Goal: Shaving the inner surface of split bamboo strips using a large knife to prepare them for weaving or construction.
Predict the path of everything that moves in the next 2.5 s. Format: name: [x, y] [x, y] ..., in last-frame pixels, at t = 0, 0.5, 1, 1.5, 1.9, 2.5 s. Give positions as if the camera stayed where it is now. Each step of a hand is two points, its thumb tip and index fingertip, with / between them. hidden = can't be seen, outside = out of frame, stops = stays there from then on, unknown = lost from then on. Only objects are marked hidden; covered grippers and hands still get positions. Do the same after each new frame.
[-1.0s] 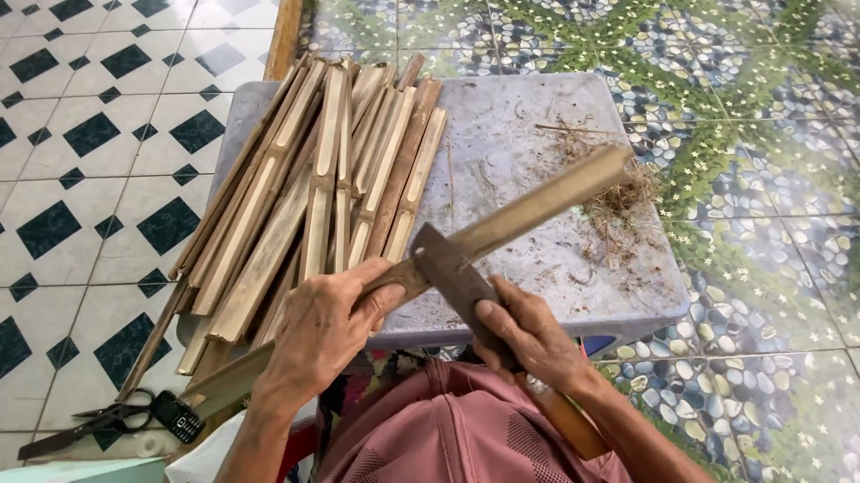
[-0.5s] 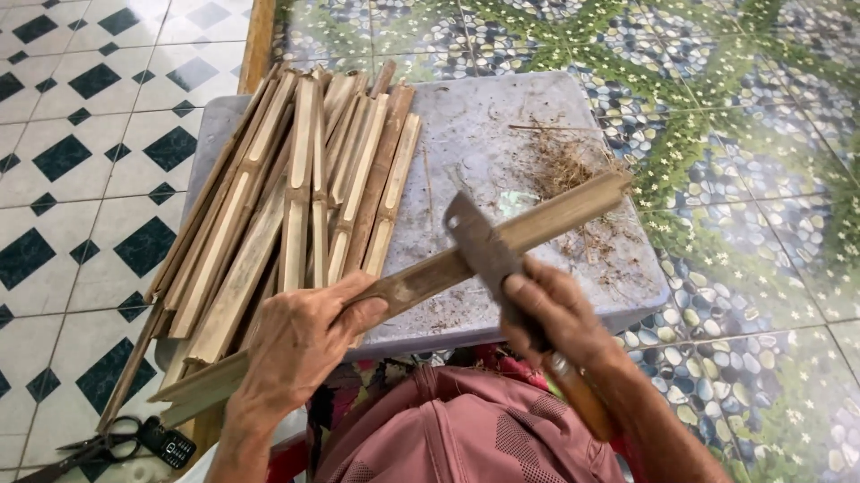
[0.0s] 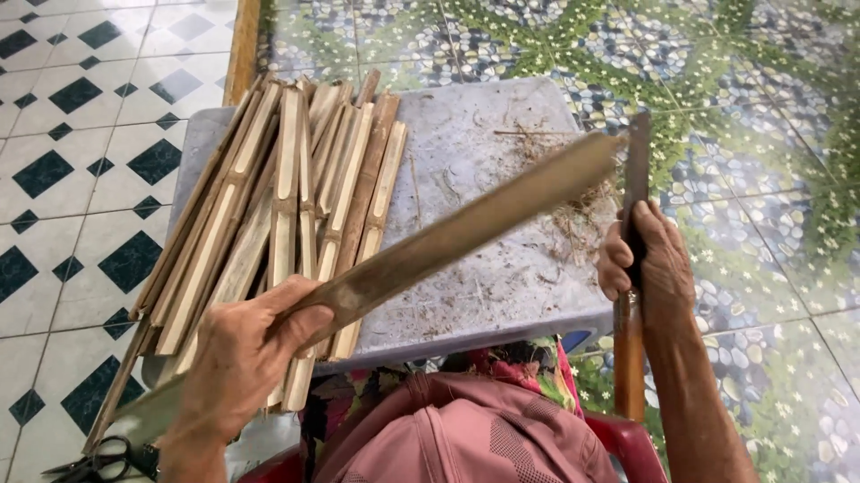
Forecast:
wide split bamboo strip: [352, 294] [357, 270] [366, 270] [365, 277] [359, 274] [378, 299]
large knife with wooden handle: [632, 263] [489, 361] [499, 348] [560, 312] [547, 315] [541, 310]
left hand: [324, 321]/[328, 301] [367, 319]/[344, 264] [363, 310]/[342, 250] [360, 329]/[345, 252] [349, 325]/[345, 241] [364, 344]/[377, 264]
right hand: [639, 203]/[623, 222] [463, 318]/[448, 325] [476, 314]/[464, 322] [550, 261]/[541, 289] [541, 258]/[524, 266] [525, 268]/[507, 268]

